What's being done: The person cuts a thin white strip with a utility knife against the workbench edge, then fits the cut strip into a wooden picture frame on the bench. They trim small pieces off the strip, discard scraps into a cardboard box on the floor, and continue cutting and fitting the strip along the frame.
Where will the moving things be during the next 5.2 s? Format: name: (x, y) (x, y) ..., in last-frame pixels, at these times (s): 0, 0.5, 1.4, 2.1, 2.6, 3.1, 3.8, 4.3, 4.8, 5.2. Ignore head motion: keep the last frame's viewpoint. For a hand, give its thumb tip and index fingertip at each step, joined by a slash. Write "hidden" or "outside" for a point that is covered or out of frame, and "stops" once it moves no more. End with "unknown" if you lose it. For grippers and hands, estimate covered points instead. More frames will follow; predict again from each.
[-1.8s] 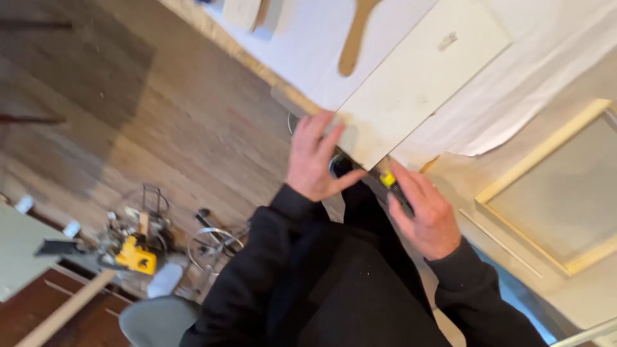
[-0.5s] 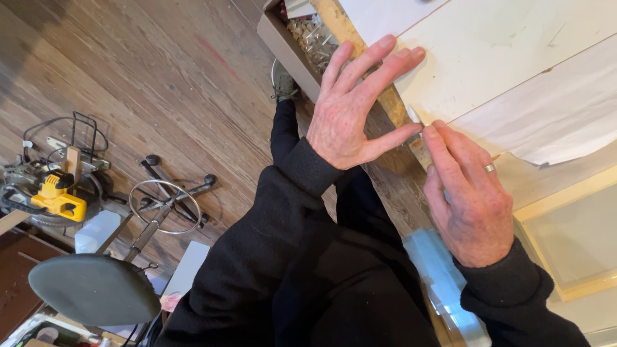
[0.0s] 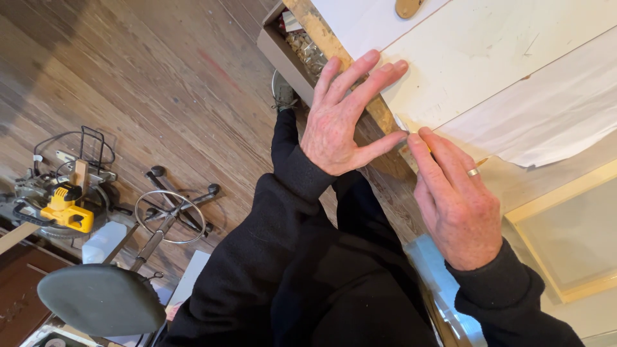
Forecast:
yellow and black utility knife: (424, 175) (426, 170) (432, 180) (424, 174) (424, 172) (427, 179) (425, 172) (426, 174) (436, 182) (420, 171)
white rectangular board: (511, 37) (507, 35) (499, 35) (501, 42) (498, 43) stops
left hand: (404, 134)/(397, 73) (400, 136)/(399, 70) (403, 132)/(388, 70) (402, 132)/(386, 72) (400, 132)/(389, 73) (397, 129)/(387, 72) (404, 129)/(383, 71) (401, 126)/(382, 73) (398, 130)/(373, 72) (402, 125)/(374, 75)
right hand: (424, 173)/(414, 134) (422, 175)/(414, 132) (434, 194)/(429, 149) (425, 180)/(412, 138) (423, 179)/(411, 135) (428, 189)/(415, 144) (426, 179)/(415, 136) (427, 178)/(414, 136) (438, 195)/(428, 150) (419, 174)/(412, 135)

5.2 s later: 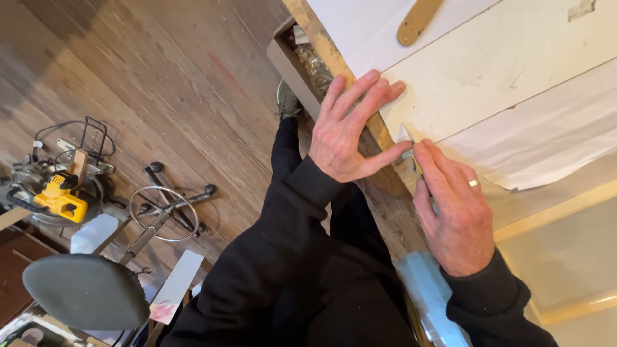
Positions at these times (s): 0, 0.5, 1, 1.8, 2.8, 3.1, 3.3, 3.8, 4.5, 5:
yellow and black utility knife: (425, 181) (425, 181) (427, 186) (420, 178) (424, 182) (408, 173) stops
white rectangular board: (501, 62) (502, 61) (499, 60) (490, 55) (481, 59) (476, 57) (474, 57) (472, 56) stops
left hand: (408, 137)/(385, 87) (405, 137)/(387, 87) (405, 140)/(380, 81) (404, 136)/(369, 81) (396, 136)/(365, 82) (393, 130)/(364, 83) (391, 130)/(363, 86) (389, 130)/(359, 83) (390, 131)/(363, 87) (390, 128)/(364, 87)
right hand: (423, 184)/(420, 145) (424, 184)/(418, 145) (428, 192)/(420, 150) (420, 182)/(413, 142) (422, 194)/(419, 149) (405, 181)/(400, 139) stops

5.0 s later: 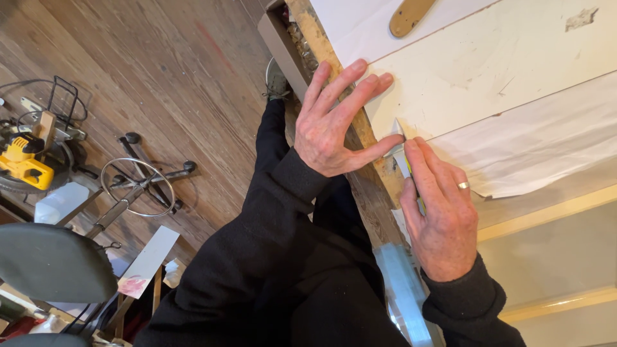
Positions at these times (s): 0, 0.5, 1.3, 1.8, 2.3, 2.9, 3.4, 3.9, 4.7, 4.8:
yellow and black utility knife: (413, 177) (421, 188) (417, 179) (421, 184) (421, 181) (419, 178) (422, 184) stops
left hand: (400, 128)/(380, 82) (401, 129)/(381, 79) (405, 131)/(386, 85) (407, 134)/(387, 84) (409, 133)/(385, 85) (405, 131)/(384, 86) (402, 133)/(383, 84) (415, 132)/(387, 85) (409, 136)/(386, 88) (409, 138)/(387, 88)
right hand: (410, 186)/(409, 143) (419, 199)/(418, 154) (415, 187)/(415, 145) (419, 193)/(418, 150) (417, 190)/(419, 146) (416, 189)/(417, 145) (421, 194)/(418, 150) (421, 186)/(425, 142) stops

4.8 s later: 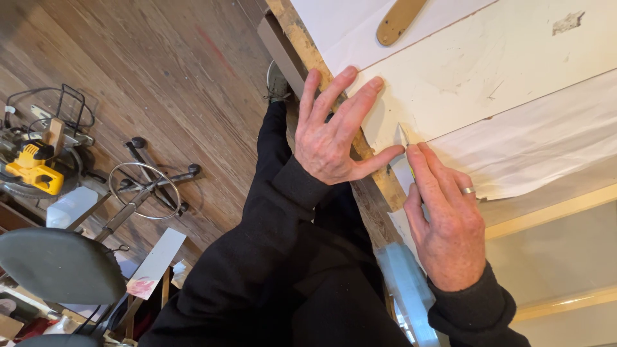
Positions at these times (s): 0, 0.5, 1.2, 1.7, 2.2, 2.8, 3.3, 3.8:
yellow and black utility knife: (417, 184) (420, 184) (418, 177) (426, 191) (420, 176) (419, 175) (434, 197) (420, 176)
right hand: (415, 195)/(412, 148) (416, 193)/(416, 147) (418, 188)/(413, 141) (424, 202)/(419, 155) (416, 184)/(416, 139) (418, 184)/(414, 139) (429, 207)/(429, 161) (416, 183)/(416, 138)

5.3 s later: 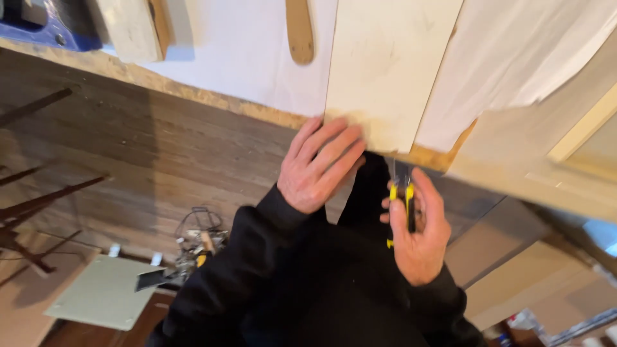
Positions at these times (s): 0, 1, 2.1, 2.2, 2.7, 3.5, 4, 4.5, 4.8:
yellow and black utility knife: (401, 200) (386, 208) (386, 206) (387, 206) (383, 205) (373, 207) (472, 268) (578, 270) (575, 254)
white rectangular board: (390, 43) (410, 41) stops
left hand: (358, 155)/(361, 138) (362, 175)/(384, 166) (367, 184)/(384, 162) (367, 184)/(384, 161) (364, 192)/(378, 164) (350, 214)/(358, 169) (380, 217)/(387, 192) (544, 247)/(575, 228) (552, 232)/(583, 212)
right hand: (393, 207)/(416, 172) (380, 202)/(400, 172) (382, 200)/(400, 170) (381, 201)/(399, 170) (375, 203)/(390, 172) (367, 207)/(378, 174) (464, 265)/(499, 236) (559, 254)/(597, 231) (563, 240)/(593, 215)

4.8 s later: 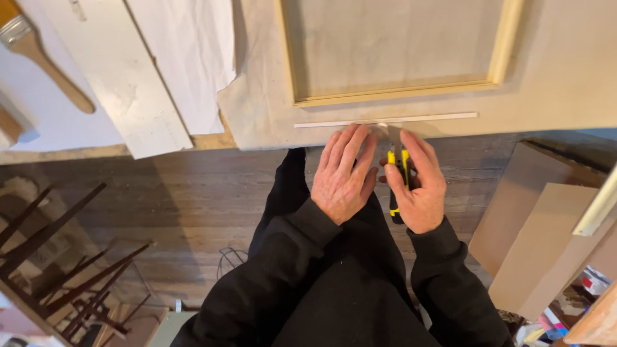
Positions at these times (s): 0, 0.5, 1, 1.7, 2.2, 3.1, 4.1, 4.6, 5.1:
yellow and black utility knife: (398, 173) (398, 165) (397, 166) (400, 165) (408, 166) (575, 69) stops
left hand: (377, 161)/(375, 134) (373, 154)/(377, 127) (373, 154)/(377, 121) (377, 153)/(379, 117) (372, 144)/(379, 117) (361, 163)/(367, 133) (354, 155)/(367, 129) (366, 142)/(370, 126) (395, 124)/(402, 118)
right hand: (392, 165)/(406, 132) (391, 158)/(406, 125) (391, 157)/(406, 124) (392, 155)/(407, 122) (396, 158)/(413, 123) (468, 117)/(465, 110) (375, 118)/(376, 117) (413, 143)/(412, 142) (425, 117)/(424, 119)

